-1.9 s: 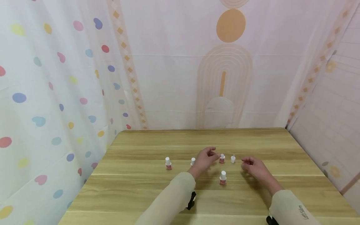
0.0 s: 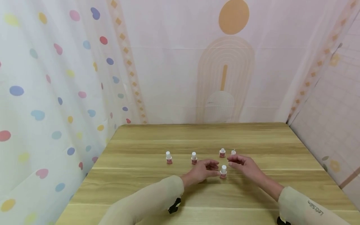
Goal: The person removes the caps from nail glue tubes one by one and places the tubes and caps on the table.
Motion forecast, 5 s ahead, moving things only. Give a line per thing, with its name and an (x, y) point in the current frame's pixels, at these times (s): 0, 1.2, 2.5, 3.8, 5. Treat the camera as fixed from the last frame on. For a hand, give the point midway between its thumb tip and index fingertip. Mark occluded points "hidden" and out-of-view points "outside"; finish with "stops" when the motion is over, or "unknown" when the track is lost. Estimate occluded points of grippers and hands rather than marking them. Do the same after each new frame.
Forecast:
right hand: (219, 160) (214, 167) stops

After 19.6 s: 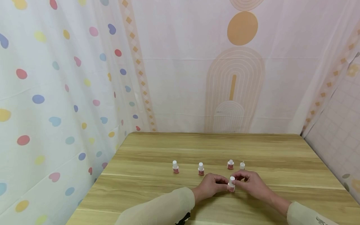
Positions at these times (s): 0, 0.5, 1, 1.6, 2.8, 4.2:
right hand: (222, 179) (223, 179) (223, 178) (223, 178) (224, 176) (229, 173)

